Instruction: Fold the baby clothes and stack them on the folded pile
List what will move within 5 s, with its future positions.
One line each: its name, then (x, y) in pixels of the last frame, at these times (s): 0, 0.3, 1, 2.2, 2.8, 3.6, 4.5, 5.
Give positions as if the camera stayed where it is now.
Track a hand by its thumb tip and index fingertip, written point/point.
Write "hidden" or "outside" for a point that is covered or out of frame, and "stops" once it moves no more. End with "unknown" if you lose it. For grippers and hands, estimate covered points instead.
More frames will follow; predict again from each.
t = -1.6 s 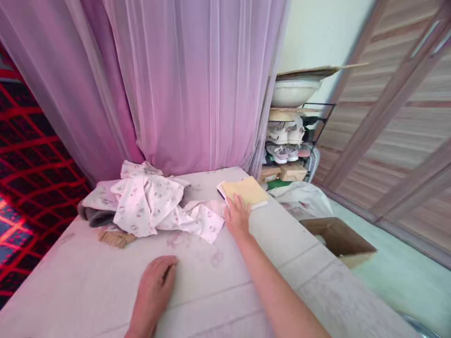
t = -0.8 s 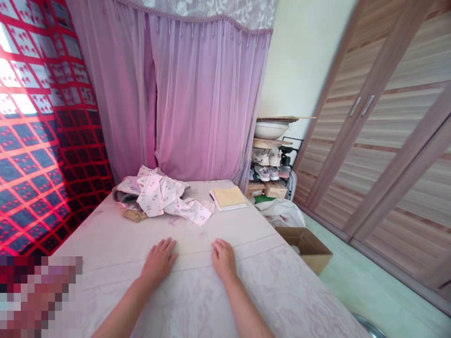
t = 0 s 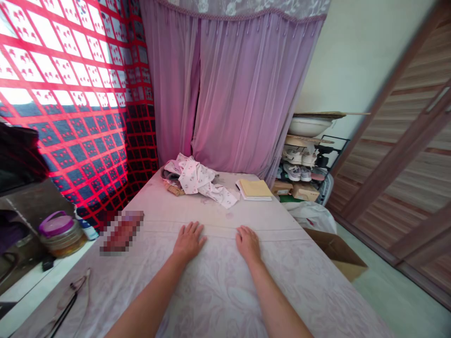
white patterned baby pants: (195, 176) (195, 176) (195, 176) (195, 176) (195, 176) (209, 192) (214, 209) (217, 217)
left hand: (205, 237)/(203, 227) (205, 237)/(203, 227) (207, 240)/(204, 228) (207, 240)/(204, 229) (198, 206)/(200, 200) (220, 228)/(216, 234) (187, 213)/(188, 210) (189, 218)/(191, 217)
right hand: (239, 234)/(236, 230) (240, 234)/(237, 230) (243, 236)/(239, 234) (231, 219)/(227, 218) (232, 219)/(227, 219) (233, 217)/(227, 217) (234, 219)/(232, 213) (249, 215)/(248, 214)

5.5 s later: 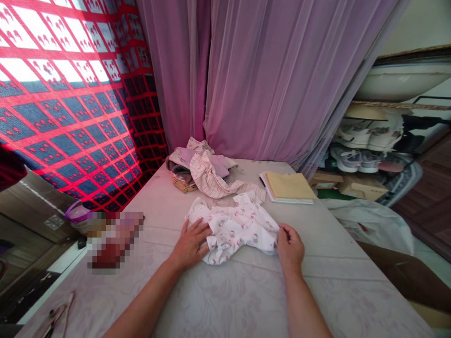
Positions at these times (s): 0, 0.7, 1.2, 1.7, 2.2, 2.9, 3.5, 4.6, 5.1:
white patterned baby pants: (234, 228) (230, 237) (231, 250) (230, 239) (233, 237) (248, 232) (246, 233) (254, 245) (251, 240)
left hand: (209, 243)/(215, 232) (220, 258)/(224, 265) (219, 214)/(218, 211) (227, 194)/(220, 183) (198, 222)/(198, 214) (189, 224)/(185, 228) (199, 193)/(202, 187) (184, 206)/(183, 205) (182, 193)/(183, 191)
right hand: (282, 230)/(279, 225) (256, 233)/(251, 229) (260, 242)/(259, 247) (269, 230)/(265, 229) (253, 230)/(252, 225) (311, 253)/(309, 253) (289, 243)/(290, 243) (297, 215)/(296, 211) (301, 212)/(303, 207)

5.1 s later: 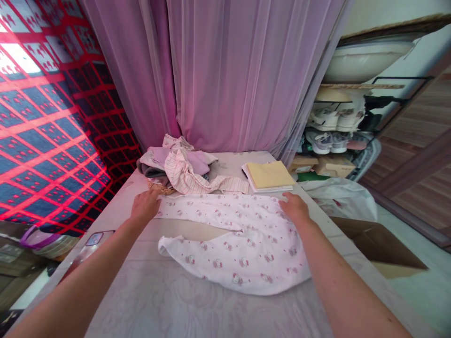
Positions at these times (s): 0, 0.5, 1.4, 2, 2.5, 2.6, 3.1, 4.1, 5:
white patterned baby pants: (236, 237) (232, 239) (224, 222) (229, 209) (230, 214) (231, 213) (232, 211) (234, 221) (238, 224)
left hand: (159, 199)/(160, 195) (164, 240)/(175, 231) (167, 209)/(165, 208) (169, 222)/(165, 212) (159, 216)/(161, 205) (172, 216)/(177, 205) (235, 224)/(231, 222) (244, 254)/(249, 253) (172, 208)/(175, 206)
right hand: (282, 200)/(284, 194) (283, 225)/(279, 224) (294, 231)/(292, 234) (288, 222)/(298, 214) (297, 222)/(301, 216) (297, 221)/(302, 216) (307, 217)/(312, 212) (307, 225)/(314, 217) (311, 229)/(308, 224)

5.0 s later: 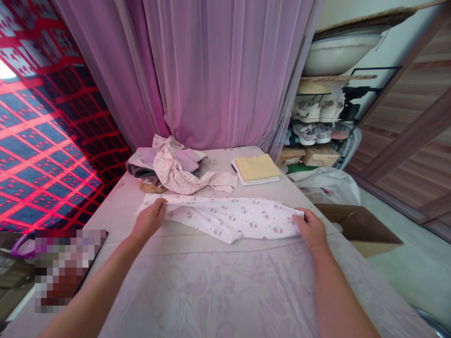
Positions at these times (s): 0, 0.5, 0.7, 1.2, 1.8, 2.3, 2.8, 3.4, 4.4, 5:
white patterned baby pants: (227, 217) (221, 218) (222, 218) (224, 212) (221, 232) (217, 231) (214, 229) (216, 230) (218, 231) (221, 231)
left hand: (162, 207)/(165, 204) (164, 197)/(164, 194) (164, 200)/(164, 197) (153, 200)/(151, 201) (153, 222)/(154, 221) (153, 221)/(155, 221) (146, 218)/(145, 220) (151, 223)/(153, 220) (174, 244)/(174, 247) (143, 241)/(144, 243)
right hand: (294, 216)/(292, 211) (277, 207)/(284, 202) (276, 210)/(281, 208) (288, 201)/(289, 196) (289, 209)/(290, 206) (288, 211)/(287, 210) (287, 205)/(287, 204) (255, 235)/(252, 238) (248, 256)/(247, 262) (248, 259)/(245, 262)

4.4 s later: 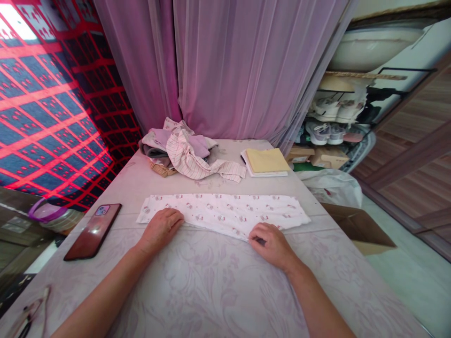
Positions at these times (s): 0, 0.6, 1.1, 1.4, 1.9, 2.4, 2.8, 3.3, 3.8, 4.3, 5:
left hand: (184, 220)/(183, 223) (155, 214)/(155, 217) (147, 211)/(144, 213) (145, 208)/(143, 209) (143, 204)/(144, 200) (150, 199)/(152, 194) (151, 199)/(153, 195) (152, 200)/(153, 195) (152, 203)/(156, 197) (151, 204)/(153, 196) (144, 209)/(148, 206)
right hand: (253, 237)/(251, 243) (252, 240)/(248, 243) (250, 241)/(249, 243) (250, 242)/(249, 243) (251, 241)/(253, 246) (293, 205)/(292, 201) (295, 197)/(297, 199) (297, 199)/(300, 196) (245, 232)/(245, 232) (247, 236)/(245, 242) (245, 236)/(248, 244)

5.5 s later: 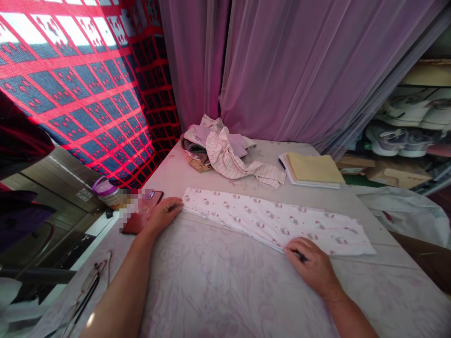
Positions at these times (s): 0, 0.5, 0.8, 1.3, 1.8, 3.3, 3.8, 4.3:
white patterned baby pants: (271, 221) (272, 220) (272, 222) (272, 222) (272, 221) (255, 217) (258, 218) (259, 218)
left hand: (182, 207)/(183, 207) (180, 208)/(182, 210) (179, 204)/(181, 206) (185, 204)/(181, 202) (184, 204)/(185, 199) (183, 197)/(183, 191) (246, 215)/(247, 203) (256, 222)/(255, 205)
right hand: (287, 247)/(289, 255) (288, 249)/(293, 259) (292, 245)/(291, 249) (290, 242)/(290, 244) (290, 242)/(290, 243) (333, 219)/(325, 214) (334, 208)/(330, 211) (329, 210)/(321, 202)

